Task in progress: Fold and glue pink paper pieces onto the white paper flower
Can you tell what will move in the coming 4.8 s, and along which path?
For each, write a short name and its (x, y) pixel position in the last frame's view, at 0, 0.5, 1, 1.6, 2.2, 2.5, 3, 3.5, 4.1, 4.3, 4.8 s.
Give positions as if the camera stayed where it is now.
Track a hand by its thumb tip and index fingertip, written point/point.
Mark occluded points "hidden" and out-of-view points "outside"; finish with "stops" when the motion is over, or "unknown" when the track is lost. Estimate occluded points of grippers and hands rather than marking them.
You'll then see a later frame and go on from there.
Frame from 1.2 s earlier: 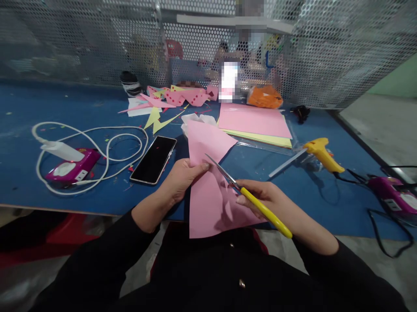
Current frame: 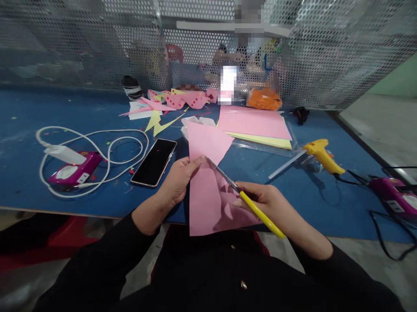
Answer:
scissors with red and yellow handles: (239, 192) (237, 192) (232, 190) (232, 189) (230, 188) (231, 187) (229, 189) (226, 186) (224, 182) (225, 179) (253, 132)
large pink paper triangle: (210, 201) (207, 201) (207, 203) (208, 202) (209, 206) stops
smaller pink paper offcut: hidden hidden (212, 140) (211, 140) (215, 144) (216, 145) (214, 144) (217, 145) (218, 149) stops
left hand: (209, 158)/(208, 162) (209, 157)/(206, 159) (211, 159)/(208, 162) (206, 155)/(202, 159) (208, 156)/(203, 160) (208, 157)/(204, 161) (205, 155)/(200, 160) (207, 157)/(202, 162) (207, 157)/(202, 163) (207, 156)/(202, 163) (198, 154)/(193, 162)
right hand: (231, 202)/(227, 197) (228, 204)/(227, 195) (222, 197)/(223, 197) (222, 196)/(224, 197) (220, 198)/(226, 197) (220, 194)/(230, 201) (220, 197)/(227, 198) (216, 194)/(224, 194) (214, 188)/(224, 194) (215, 186)/(223, 190) (241, 145)/(243, 129)

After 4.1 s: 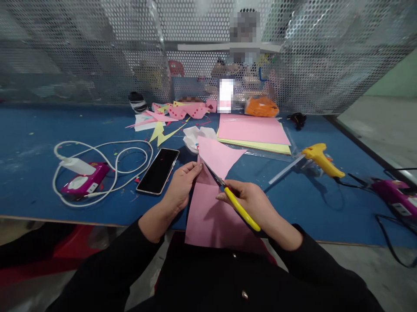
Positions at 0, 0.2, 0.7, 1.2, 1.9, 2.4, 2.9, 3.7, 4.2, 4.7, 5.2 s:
scissors with red and yellow handles: (225, 188) (226, 185) (251, 140) (230, 141) (248, 133) (251, 135) stops
large pink paper triangle: (211, 216) (211, 216) (212, 215) (216, 213) (216, 214) (205, 208) (197, 209) (221, 205) (221, 198) (221, 197) (221, 194)
smaller pink paper offcut: (220, 157) (220, 157) (220, 157) (219, 155) (251, 153) stops
left hand: (209, 164)/(204, 171) (208, 164)/(204, 171) (200, 162)/(195, 170) (201, 163)/(198, 169) (201, 162)/(198, 169) (193, 157)/(192, 162) (186, 196)/(200, 189) (193, 219)/(203, 212) (195, 213)/(199, 212) (192, 210)/(191, 212) (192, 208)/(190, 211)
right hand: (216, 194)/(226, 200) (217, 192)/(225, 197) (240, 153)/(242, 138) (229, 143)/(229, 133) (250, 133)/(253, 131) (216, 207)/(226, 206) (236, 190)/(216, 187) (242, 222)/(222, 218) (241, 211)/(229, 210) (240, 205)/(251, 222) (239, 197)/(249, 212)

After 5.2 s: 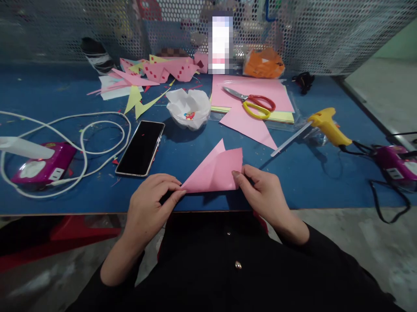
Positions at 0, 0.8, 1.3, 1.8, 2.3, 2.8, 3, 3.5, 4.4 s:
large pink paper triangle: (216, 172) (216, 170) (206, 160) (212, 177) (212, 170) (214, 173) (217, 174) (219, 166) (218, 166)
left hand: (183, 189)/(182, 192) (187, 188)/(183, 190) (177, 176)/(174, 179) (183, 180)/(182, 168) (184, 200)/(182, 194) (178, 192)/(183, 194) (181, 189)/(183, 192) (181, 185)/(181, 190) (179, 184)/(178, 191)
right hand: (236, 174)/(247, 189) (233, 168)/(243, 184) (231, 177)/(230, 154) (228, 183)/(217, 176) (230, 178)/(225, 179) (232, 186)/(224, 185) (235, 186)/(228, 183) (229, 176)/(236, 161) (231, 176)/(240, 152)

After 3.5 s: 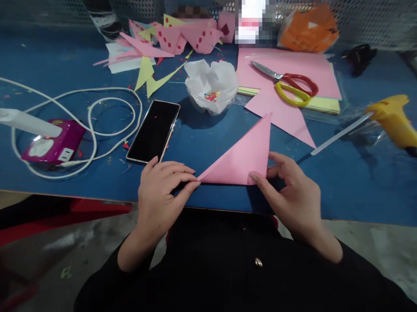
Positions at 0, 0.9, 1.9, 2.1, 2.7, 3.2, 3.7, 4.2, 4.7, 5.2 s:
left hand: (197, 178)/(197, 182) (195, 176)/(193, 183) (196, 178)/(207, 173) (199, 181)/(219, 177) (217, 198)/(222, 175) (223, 204)/(221, 176) (227, 206)/(220, 176) (228, 206)/(220, 176) (240, 215)/(229, 176) (245, 218)/(240, 174)
right hand: (254, 172)/(264, 155) (255, 172)/(271, 144) (256, 170)/(267, 145) (256, 169)/(265, 146) (257, 168)/(262, 146) (258, 168)/(261, 146) (258, 166)/(263, 145) (258, 164)/(261, 148) stops

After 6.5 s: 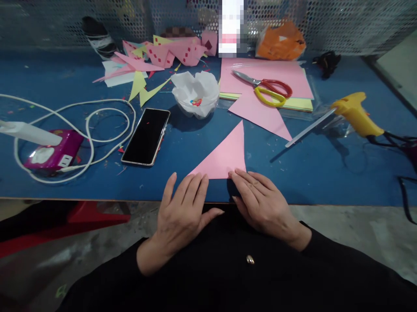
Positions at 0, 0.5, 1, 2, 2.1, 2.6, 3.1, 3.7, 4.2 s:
large pink paper triangle: (224, 157) (225, 158) (233, 140) (233, 114) (231, 114) (229, 101) (229, 90) (199, 83) (236, 93)
left hand: (224, 210)/(207, 178) (193, 202)/(192, 184) (207, 159)/(208, 161) (193, 89)/(183, 106) (185, 78)/(175, 103) (186, 81)/(180, 102) (164, 46)/(184, 97) (193, 79)/(188, 89) (182, 64)/(194, 84)
right hand: (235, 196)/(229, 174) (238, 186)/(226, 174) (230, 159)/(226, 162) (237, 96)/(245, 111) (239, 96)/(247, 111) (239, 96)/(250, 113) (254, 93)/(241, 92) (251, 81)/(250, 80) (266, 79)/(260, 78)

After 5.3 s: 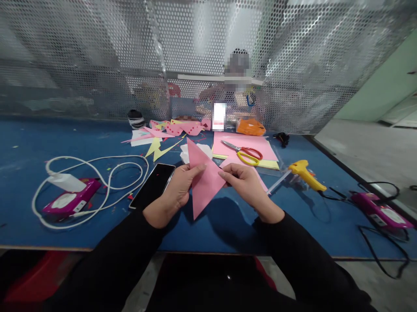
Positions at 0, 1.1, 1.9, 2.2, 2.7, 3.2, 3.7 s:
scissors with red and yellow handles: (242, 152) (241, 151) (231, 181) (229, 183) stops
large pink paper triangle: (205, 179) (204, 181) (191, 173) (193, 174) stops
left hand: (211, 165)/(207, 166) (208, 166)/(206, 165) (198, 156)/(196, 160) (200, 159)/(198, 161) (202, 161)/(200, 160) stops
right hand: (218, 173)/(221, 178) (241, 154)/(243, 147) (224, 193)/(223, 176) (224, 196)/(222, 181) (225, 196)/(225, 190) (222, 195)/(224, 194) (223, 194)/(224, 195)

